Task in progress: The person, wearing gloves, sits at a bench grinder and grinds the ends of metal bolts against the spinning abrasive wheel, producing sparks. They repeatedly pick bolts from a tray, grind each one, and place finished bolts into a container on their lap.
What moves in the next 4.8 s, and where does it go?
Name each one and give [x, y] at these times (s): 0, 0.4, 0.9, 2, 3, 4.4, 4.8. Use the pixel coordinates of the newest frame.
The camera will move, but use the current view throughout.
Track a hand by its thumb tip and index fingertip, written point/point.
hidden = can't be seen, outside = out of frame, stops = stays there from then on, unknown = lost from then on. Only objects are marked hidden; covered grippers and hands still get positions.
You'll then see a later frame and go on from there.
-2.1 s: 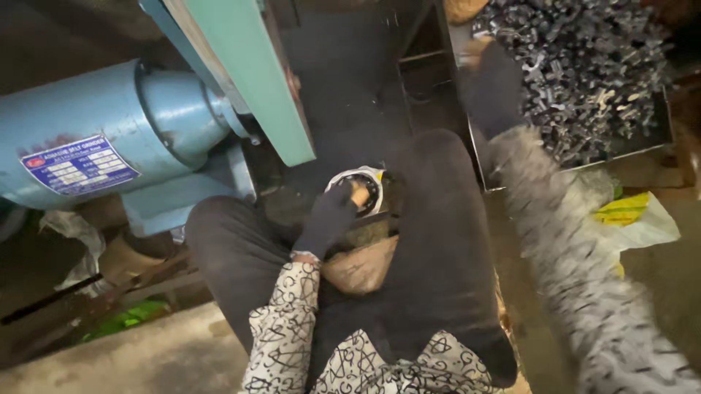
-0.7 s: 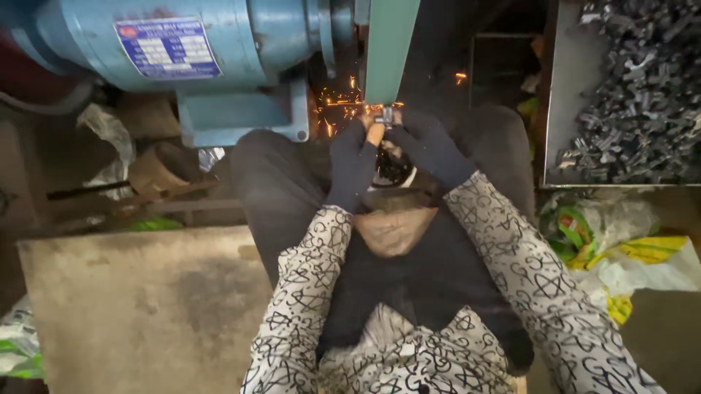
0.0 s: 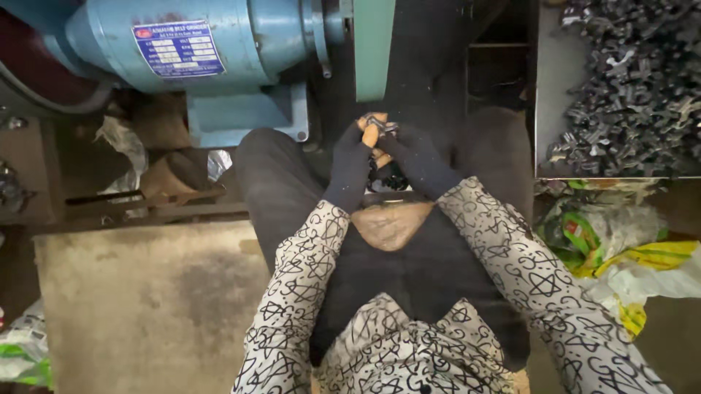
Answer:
small metal bolt piece: [382, 127] [383, 111] [387, 123] [399, 136] hidden hidden hidden
left hand: [374, 126]/[383, 120] [369, 118]/[372, 116] [378, 123]/[381, 119] [399, 152]/[392, 140] [379, 104]/[390, 95] [384, 129]/[389, 123] [382, 133]/[383, 134]
right hand: [385, 134]/[379, 133] [387, 113]/[386, 119] [399, 134]/[394, 124] [470, 91]/[473, 85] [351, 156]/[346, 141] [400, 133]/[389, 133] [391, 140]/[388, 142]

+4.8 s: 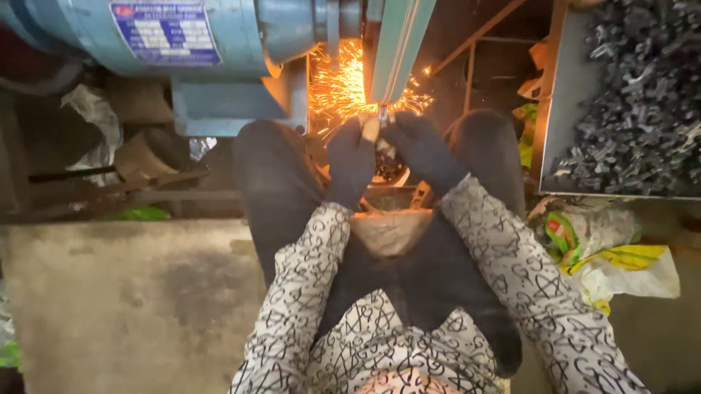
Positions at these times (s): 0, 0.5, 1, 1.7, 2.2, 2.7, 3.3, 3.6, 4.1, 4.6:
small metal bolt piece: [383, 114] [394, 106] [381, 116] [397, 117] [335, 138] hidden hidden hidden hidden hidden
small metal bolt piece: hidden hidden hidden hidden hidden hidden hidden [378, 124] [379, 106] [391, 102]
left hand: [373, 120]/[375, 120] [383, 119]/[386, 126] [372, 121]/[382, 117] [385, 121]/[388, 112] [323, 141]/[321, 118] [192, 94]/[207, 92] [372, 111]/[379, 122] [369, 117]/[376, 104] [371, 113]/[375, 109] [382, 116]/[381, 116]
right hand: [383, 128]/[379, 130] [394, 118]/[385, 117] [389, 129]/[381, 123] [406, 127]/[401, 115] [395, 146]/[387, 136] [576, 38]/[595, 21] [383, 147]/[372, 134] [372, 156]/[367, 148] [378, 118]/[374, 125] [393, 115]/[383, 114]

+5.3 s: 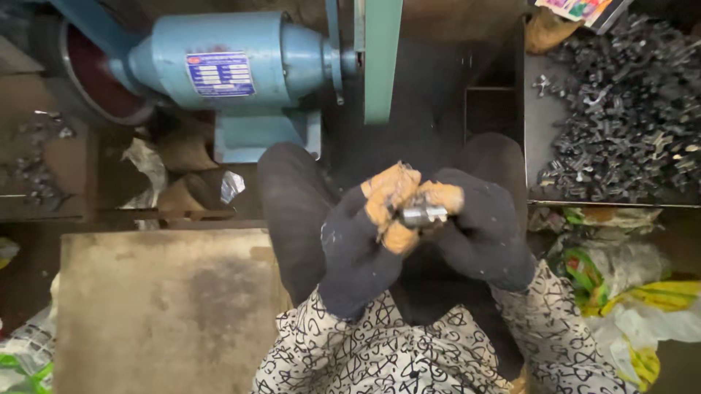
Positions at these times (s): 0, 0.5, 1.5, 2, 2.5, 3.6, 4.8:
small metal bolt piece: [423, 214] [442, 274] [384, 164] [382, 142] [384, 145] [393, 160] hidden
left hand: [410, 215]/[403, 178] [438, 280]/[424, 249] [379, 154]/[380, 157] [373, 148]/[373, 147] [381, 148]/[386, 142] [380, 158]/[382, 147] [402, 181]/[396, 172]
right hand: [422, 213]/[412, 199] [439, 281]/[429, 246] [382, 166]/[377, 169] [382, 151]/[384, 159] [391, 154]/[389, 158] [399, 166]/[396, 163] [493, 103]/[501, 93]

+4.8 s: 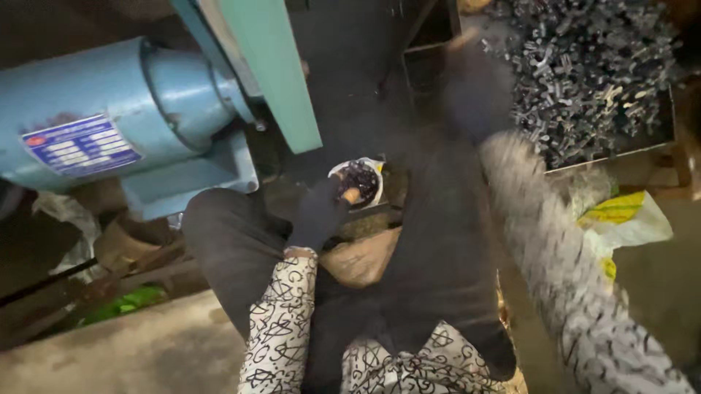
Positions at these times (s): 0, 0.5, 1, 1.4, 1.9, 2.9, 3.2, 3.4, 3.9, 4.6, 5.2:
small metal bolt piece: hidden [405, 106] [317, 168] [316, 149] [335, 139] [320, 155] [324, 147] [339, 139] [331, 170] [327, 145] hidden
left hand: [353, 189]/[344, 177] [343, 166]/[351, 164] [303, 165]/[314, 152] [307, 158]/[309, 154] [323, 158]/[326, 154] [311, 160]/[320, 155] [316, 156]/[322, 153] [323, 155]/[323, 152] [323, 172]/[322, 160] [314, 159]/[315, 158] [363, 195]/[354, 187]
right hand: [432, 81]/[438, 67] [399, 119]/[408, 92] [321, 180]/[318, 186] [318, 163]/[323, 166] [335, 155]/[325, 151] [335, 155]/[331, 158] [337, 147]/[333, 147] [345, 146]/[342, 146] [342, 177]/[333, 167] [327, 148]/[332, 155] [463, 83]/[470, 58]

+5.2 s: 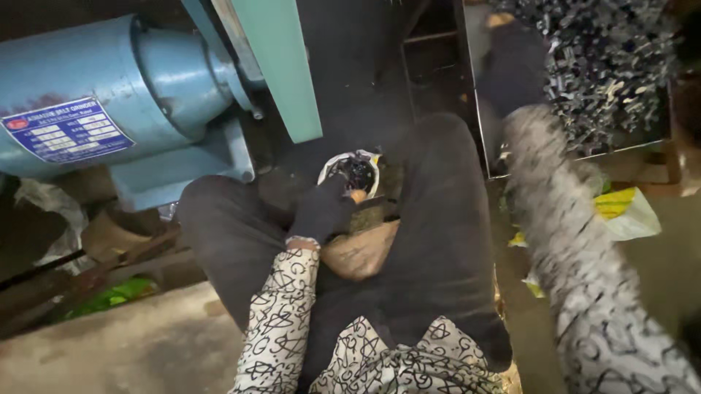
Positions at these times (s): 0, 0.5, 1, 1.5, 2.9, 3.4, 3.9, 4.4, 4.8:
small metal bolt piece: hidden hidden [313, 145] [315, 144] [339, 136] [312, 142] [326, 133] hidden hidden
left hand: [358, 188]/[349, 179] [317, 153]/[322, 144] [307, 153]/[312, 143] [312, 154]/[311, 148] [328, 150]/[324, 145] [306, 151]/[305, 144] [318, 146]/[319, 144] [359, 187]/[347, 172] [311, 155]/[315, 142]
right hand: [462, 73]/[470, 47] [345, 161]/[347, 154] [322, 159]/[313, 162] [323, 158]/[328, 159] [347, 143]/[343, 138] [324, 147]/[318, 152] [335, 138]/[330, 136] [502, 47]/[505, 42] [338, 167]/[339, 159]

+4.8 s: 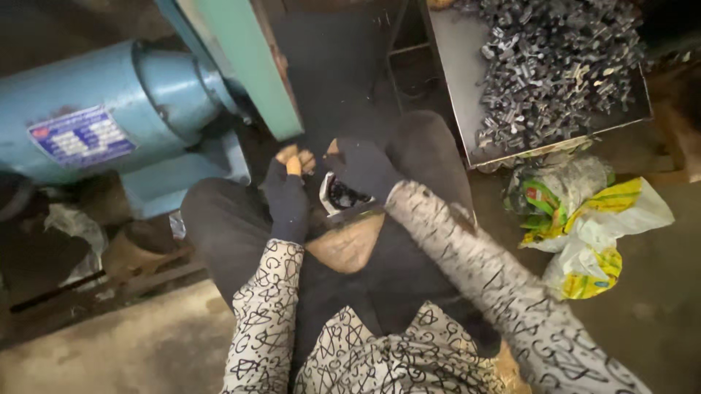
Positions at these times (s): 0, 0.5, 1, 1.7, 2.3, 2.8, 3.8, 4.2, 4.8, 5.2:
small metal bolt piece: hidden [305, 142] [315, 141] [310, 146] [328, 139] [302, 140] hidden hidden hidden hidden
left hand: [301, 157]/[306, 145] [297, 150]/[300, 145] [306, 155]/[308, 152] [300, 153]/[310, 147] [314, 150]/[317, 146] [297, 155]/[293, 146] [346, 185]/[340, 169] [295, 151]/[304, 142] [299, 151]/[302, 151] [305, 154]/[309, 150]
right hand: [326, 166]/[328, 159] [310, 153]/[308, 155] [318, 150]/[312, 152] [318, 151]/[314, 154] [333, 143]/[326, 138] [309, 147]/[305, 149] [462, 55]/[464, 51] [326, 161]/[332, 161] [310, 155]/[315, 162] [319, 156]/[309, 150]

